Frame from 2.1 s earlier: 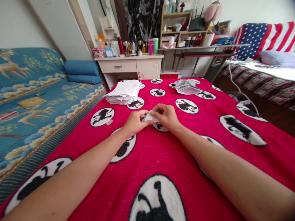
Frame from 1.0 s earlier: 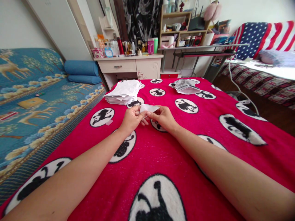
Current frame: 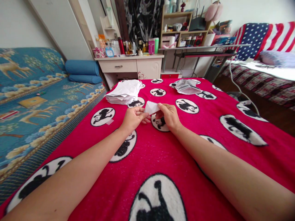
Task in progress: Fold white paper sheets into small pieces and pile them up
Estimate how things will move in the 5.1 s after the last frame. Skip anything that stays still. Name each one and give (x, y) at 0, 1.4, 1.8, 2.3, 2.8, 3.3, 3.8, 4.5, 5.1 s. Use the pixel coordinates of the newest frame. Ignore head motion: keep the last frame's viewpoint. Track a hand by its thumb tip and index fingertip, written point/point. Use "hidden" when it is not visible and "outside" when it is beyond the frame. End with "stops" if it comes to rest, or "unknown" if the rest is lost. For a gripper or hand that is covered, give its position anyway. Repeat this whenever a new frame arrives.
folded white paper: (152, 108) (148, 107) (149, 110) (144, 108) (148, 112) (149, 116) (152, 114) (147, 113) (148, 112)
left hand: (152, 114)/(149, 113) (142, 107)/(142, 103) (148, 112)/(146, 103) (147, 108)/(146, 106) (147, 110)/(148, 106) (146, 116)/(148, 112) (148, 116)/(153, 118) (148, 110)/(147, 112) (150, 113)/(144, 106)
right hand: (158, 102)/(157, 113) (152, 109)/(149, 109) (154, 109)/(151, 102) (148, 110)/(144, 114) (149, 109)/(146, 115) (152, 114)/(154, 120) (155, 113)/(155, 119) (149, 110)/(149, 109) (149, 110)/(152, 105)

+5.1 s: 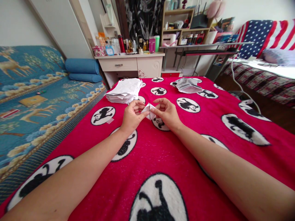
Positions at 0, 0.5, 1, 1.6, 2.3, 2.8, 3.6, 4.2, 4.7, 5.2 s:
folded white paper: (149, 111) (149, 120) (152, 115) (147, 112) (147, 107) (149, 113) (150, 113) (150, 110) (154, 113) (154, 111)
left hand: (151, 112)/(145, 105) (152, 115)/(152, 114) (156, 121)/(153, 116) (145, 108)/(142, 106) (146, 108)/(146, 108) (149, 111)/(150, 107) (143, 110)/(144, 110) (135, 109)/(136, 109) (145, 115)/(149, 103) (150, 119)/(151, 115)
right hand: (150, 109)/(153, 104) (147, 113)/(153, 117) (153, 107)/(157, 111) (148, 114)/(156, 118) (147, 113)/(155, 115) (152, 110)/(151, 110) (157, 110)/(155, 109) (165, 109)/(163, 109) (165, 108)/(162, 108) (167, 108)/(165, 108)

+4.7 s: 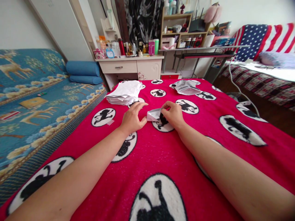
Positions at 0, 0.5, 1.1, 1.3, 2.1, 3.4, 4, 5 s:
folded white paper: (154, 114) (154, 112) (148, 112) (148, 114) (147, 115) (148, 117) stops
left hand: (145, 117)/(148, 105) (150, 121)/(151, 117) (144, 114)/(144, 114) (149, 117)/(147, 112) (150, 119)/(149, 116) (148, 117)/(149, 117) (149, 118)/(149, 115) (147, 119)/(146, 117)
right hand: (164, 110)/(162, 110) (166, 109)/(164, 109) (154, 116)/(151, 112) (152, 117)/(152, 116) (152, 117)/(152, 119) (152, 117)/(151, 117) (154, 114)/(152, 115) (154, 118)/(153, 116)

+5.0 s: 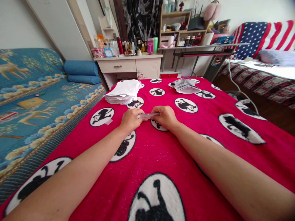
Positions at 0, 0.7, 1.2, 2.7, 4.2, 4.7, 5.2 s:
left hand: (146, 118)/(145, 116) (143, 114)/(143, 115) (144, 112)/(144, 109) (140, 111)/(141, 109) (140, 112)/(141, 110) (142, 112)/(142, 111) (143, 112)/(143, 111)
right hand: (153, 117)/(152, 115) (153, 114)/(156, 113) (152, 111)/(156, 112) (154, 111)/(154, 108) (156, 111)/(151, 109) (158, 110)/(154, 109) (158, 109)/(154, 109)

